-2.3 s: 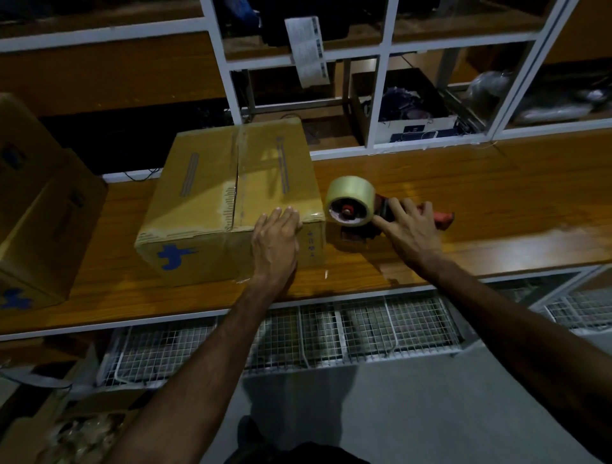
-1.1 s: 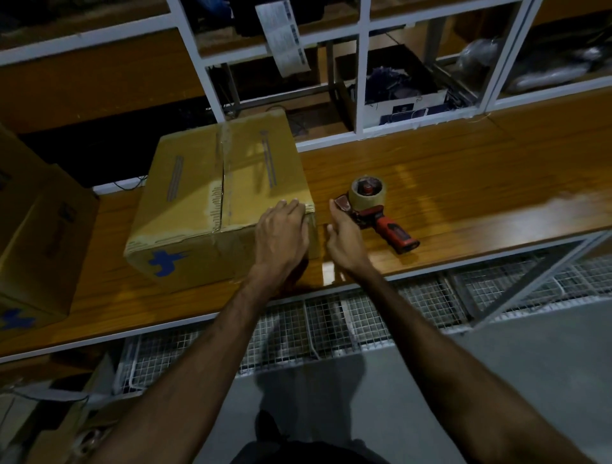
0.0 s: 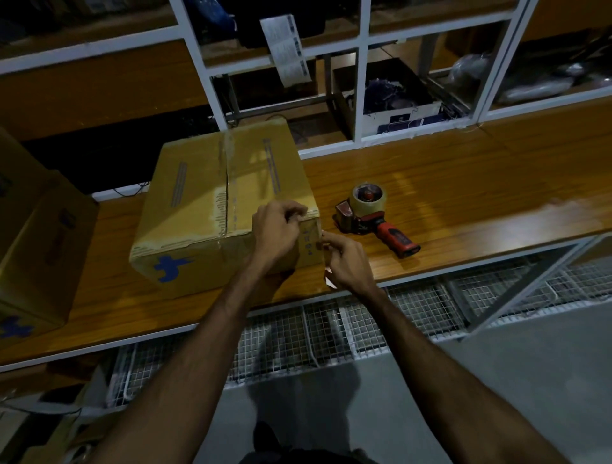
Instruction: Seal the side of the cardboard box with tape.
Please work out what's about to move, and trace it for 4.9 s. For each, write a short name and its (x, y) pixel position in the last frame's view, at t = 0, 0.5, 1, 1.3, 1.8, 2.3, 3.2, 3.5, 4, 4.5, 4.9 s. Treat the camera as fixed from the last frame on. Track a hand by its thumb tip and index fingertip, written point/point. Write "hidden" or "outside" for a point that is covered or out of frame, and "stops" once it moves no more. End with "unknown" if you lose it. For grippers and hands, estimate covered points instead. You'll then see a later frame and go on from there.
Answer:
closed cardboard box with blue logo: (227, 203) (225, 202) (220, 205) (219, 207) (220, 205) (207, 207) (185, 211) (186, 211) (181, 211) (188, 211) (202, 206)
left hand: (297, 214)/(306, 207) (310, 221)/(313, 217) (312, 221)/(310, 218) (310, 225)/(309, 216) (196, 237)/(204, 223) (127, 275)/(133, 249) (136, 268)/(135, 265) (144, 262)/(132, 261) (140, 260)/(123, 262) (137, 258)/(111, 268) (133, 260)/(117, 269)
right hand: (332, 249)/(316, 242) (331, 245)/(319, 243) (314, 215)/(319, 210) (308, 220)/(310, 207) (311, 238)/(311, 209) (212, 232)/(211, 225) (182, 244)/(201, 241) (185, 252)/(203, 240) (155, 259)/(164, 254) (257, 233)/(261, 226) (296, 219)/(307, 214)

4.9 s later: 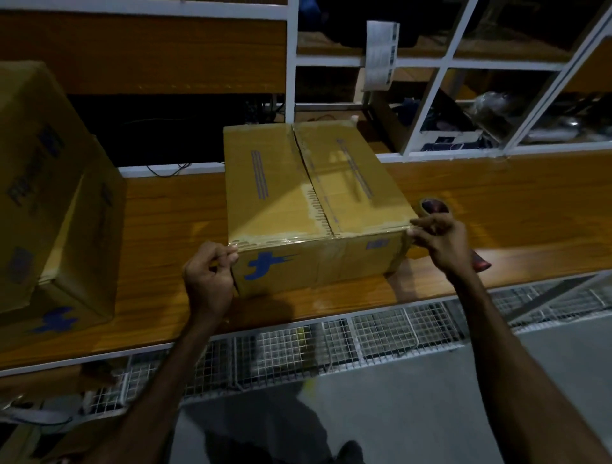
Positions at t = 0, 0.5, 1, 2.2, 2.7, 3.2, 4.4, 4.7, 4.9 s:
closed cardboard box with blue logo: (316, 203) (316, 202) (315, 204) (305, 204) (307, 203) (305, 201) (302, 239) (325, 232) (326, 230)
left hand: (228, 252)/(225, 262) (225, 262)/(232, 256) (241, 262)/(242, 246) (311, 161)/(298, 145) (335, 159)/(315, 143) (422, 252)/(405, 230) (274, 286)/(234, 257) (236, 290)/(217, 271) (240, 291)/(214, 268)
right hand: (406, 227)/(412, 223) (419, 224)/(416, 220) (409, 240)/(415, 223) (333, 199)/(350, 215) (342, 190)/(354, 215) (409, 166)/(402, 186) (324, 305)/(324, 313) (242, 305)/(238, 310) (314, 283)/(314, 278)

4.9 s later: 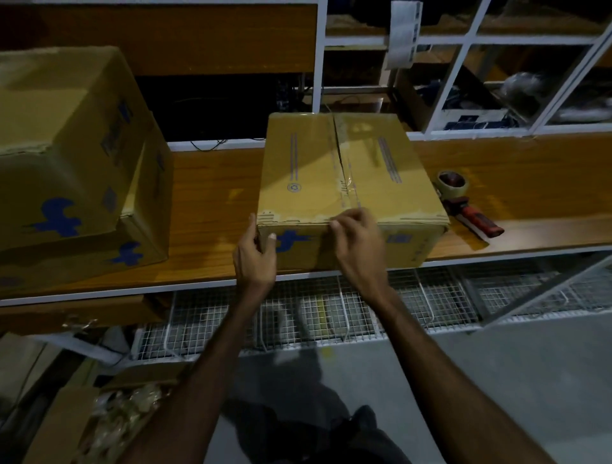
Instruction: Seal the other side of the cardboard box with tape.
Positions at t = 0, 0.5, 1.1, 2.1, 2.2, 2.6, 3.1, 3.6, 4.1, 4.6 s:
closed cardboard box with blue logo: (346, 188) (345, 174) (339, 170) stops
red tape dispenser with tape roll: (458, 202) (458, 202) (448, 195) (469, 131) (470, 126) (452, 94) (394, 89) (312, 134) (312, 139) (293, 161)
left hand: (273, 233)/(251, 215) (362, 208)/(362, 201) (433, 192)/(428, 185) (444, 130)/(433, 157) (441, 130)/(435, 157) (422, 149)/(425, 138) (353, 141)/(354, 143) (271, 185)/(267, 180) (238, 193)/(242, 201) (237, 216)/(239, 220)
right hand: (334, 223)/(335, 223) (403, 206)/(401, 197) (462, 213)/(459, 199) (467, 167)/(472, 151) (465, 162)/(471, 145) (446, 135)/(452, 114) (398, 132)/(397, 116) (332, 165)/(326, 147) (338, 174)/(329, 158) (328, 190)/(311, 172)

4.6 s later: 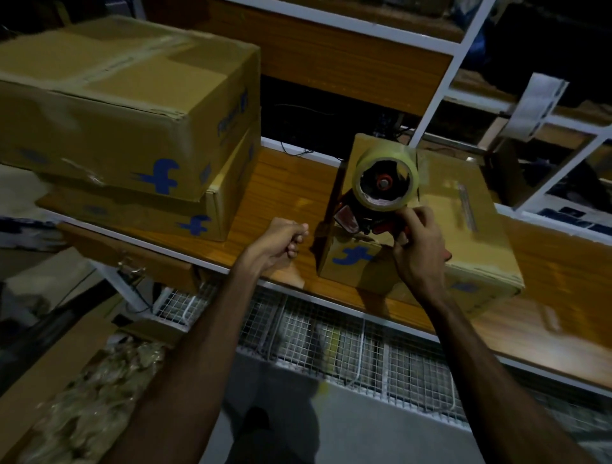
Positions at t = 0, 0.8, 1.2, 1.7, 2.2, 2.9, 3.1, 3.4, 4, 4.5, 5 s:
closed cardboard box with blue logo: (418, 226) (418, 226) (417, 217) (419, 217) (425, 222) (429, 224) (431, 226) (424, 225) (432, 228) (426, 226) (427, 227)
red tape dispenser with tape roll: (380, 196) (386, 203) (388, 203) (391, 204) (388, 203) (416, 210) (457, 222) (510, 236) (576, 257) (578, 259) outside
left hand: (305, 228)/(306, 233) (326, 264)/(316, 264) (345, 254)/(334, 227) (333, 255)/(331, 245) (352, 244)/(349, 240) (342, 241)/(343, 227) (343, 242)/(343, 226) (343, 241)/(343, 226) (365, 257)/(373, 236) (492, 284)/(496, 265) (481, 282)/(491, 264)
right hand: (405, 237)/(396, 215) (410, 242)/(404, 225) (410, 245)/(404, 224) (409, 245)/(405, 226) (402, 241)/(402, 220) (422, 246)/(430, 217) (464, 260)/(470, 234) (520, 273)/(522, 254) (558, 292)/(567, 275) (560, 294)/(571, 277) outside

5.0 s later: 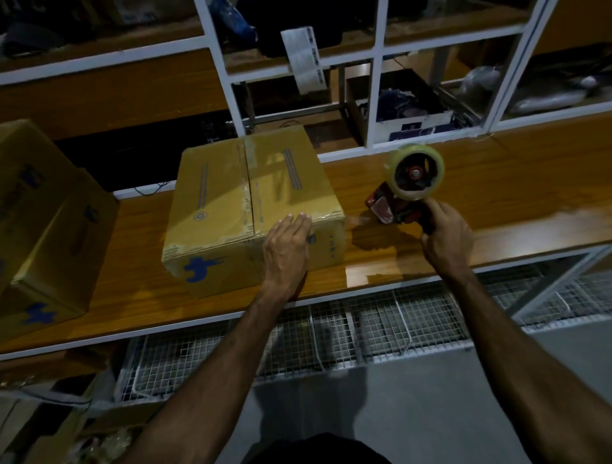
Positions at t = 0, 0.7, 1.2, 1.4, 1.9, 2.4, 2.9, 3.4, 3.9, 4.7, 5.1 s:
red tape dispenser with tape roll: (406, 187) (403, 237) (389, 211) (379, 214) (383, 219) stops
right hand: (428, 230)/(423, 200) (432, 257)/(420, 235) (397, 232)/(397, 212) (390, 232)/(387, 215) (362, 210)/(360, 212) (353, 217)/(351, 217) (341, 223)/(342, 230) (336, 225)/(341, 222) (332, 231)/(334, 232) (336, 224)/(339, 216) (347, 239)/(335, 218)

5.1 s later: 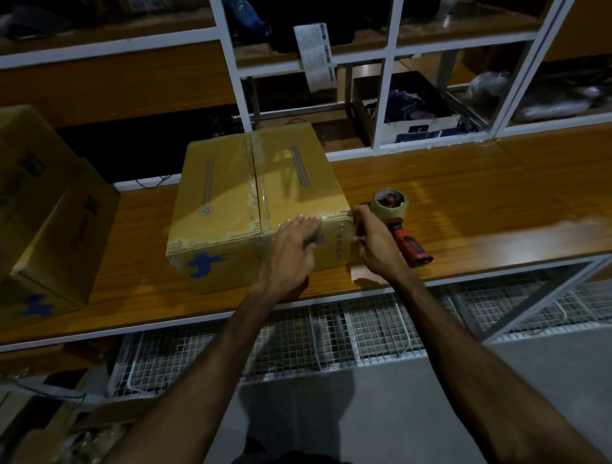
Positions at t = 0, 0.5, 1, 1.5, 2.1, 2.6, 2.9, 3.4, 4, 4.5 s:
closed cardboard box with blue logo: (258, 207) (251, 206) (238, 207) (225, 210) (215, 212) (220, 208) (226, 208) (245, 206) (253, 205) (256, 198)
left hand: (311, 242)/(316, 213) (137, 277)/(147, 240) (179, 267)/(177, 248) (185, 275)/(181, 241) (185, 266)/(178, 259) (187, 255)/(185, 246) (186, 256)/(184, 247) (180, 257)/(180, 248) (214, 261)/(208, 244) (265, 207)/(262, 192)
right hand: (357, 239)/(345, 218) (293, 221)/(282, 218) (223, 231)/(217, 233) (220, 236)/(220, 239) (203, 247)/(221, 240) (223, 251)/(225, 244) (288, 237)/(298, 230) (329, 229)/(339, 215) (344, 237)/(341, 217) (277, 222)/(272, 226)

